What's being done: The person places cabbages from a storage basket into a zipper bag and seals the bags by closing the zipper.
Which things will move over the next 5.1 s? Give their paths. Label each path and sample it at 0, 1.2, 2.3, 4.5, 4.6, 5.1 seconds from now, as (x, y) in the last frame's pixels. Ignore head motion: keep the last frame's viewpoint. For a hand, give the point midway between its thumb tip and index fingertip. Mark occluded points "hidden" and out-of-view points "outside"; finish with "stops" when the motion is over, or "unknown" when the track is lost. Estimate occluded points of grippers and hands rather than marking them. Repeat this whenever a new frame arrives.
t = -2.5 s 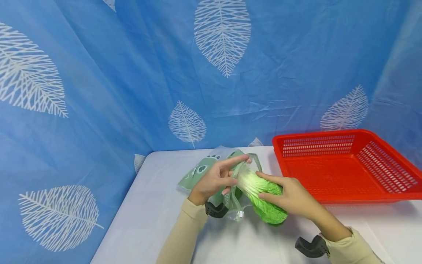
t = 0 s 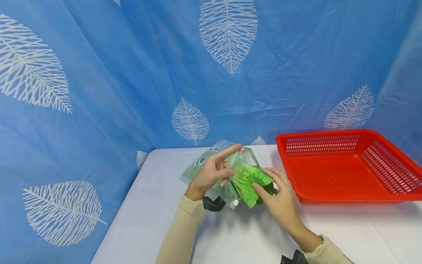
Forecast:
green napa cabbage: (248, 181) (243, 178) (242, 166) (237, 140) (234, 143) (203, 144)
clear zipper bag with green dinosaur print: (220, 172) (230, 171) (236, 163) (236, 142) (233, 143) (202, 140)
left hand: (238, 159) (253, 165) (221, 142) (205, 102) (204, 102) (184, 100)
right hand: (259, 177) (256, 169) (267, 160) unknown

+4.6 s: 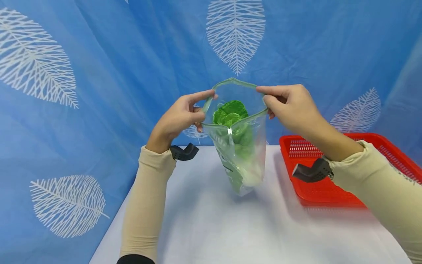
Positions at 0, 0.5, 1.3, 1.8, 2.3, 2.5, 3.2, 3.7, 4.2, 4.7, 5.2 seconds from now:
green napa cabbage: (239, 143) (208, 143) (227, 167) (231, 178) (231, 182) stops
clear zipper bag with green dinosaur print: (237, 143) (207, 140) (223, 172) (235, 190) (235, 194) (235, 194) (235, 195) (235, 195) (234, 197) stops
left hand: (210, 101) (190, 99) (249, 160) (271, 197) (228, 207) (232, 226) (247, 240) (249, 244) (250, 247) stops
right hand: (261, 93) (237, 113) (258, 170) (279, 207) (274, 226) (260, 240) (251, 240) (250, 247) (256, 237) (274, 210) (281, 199)

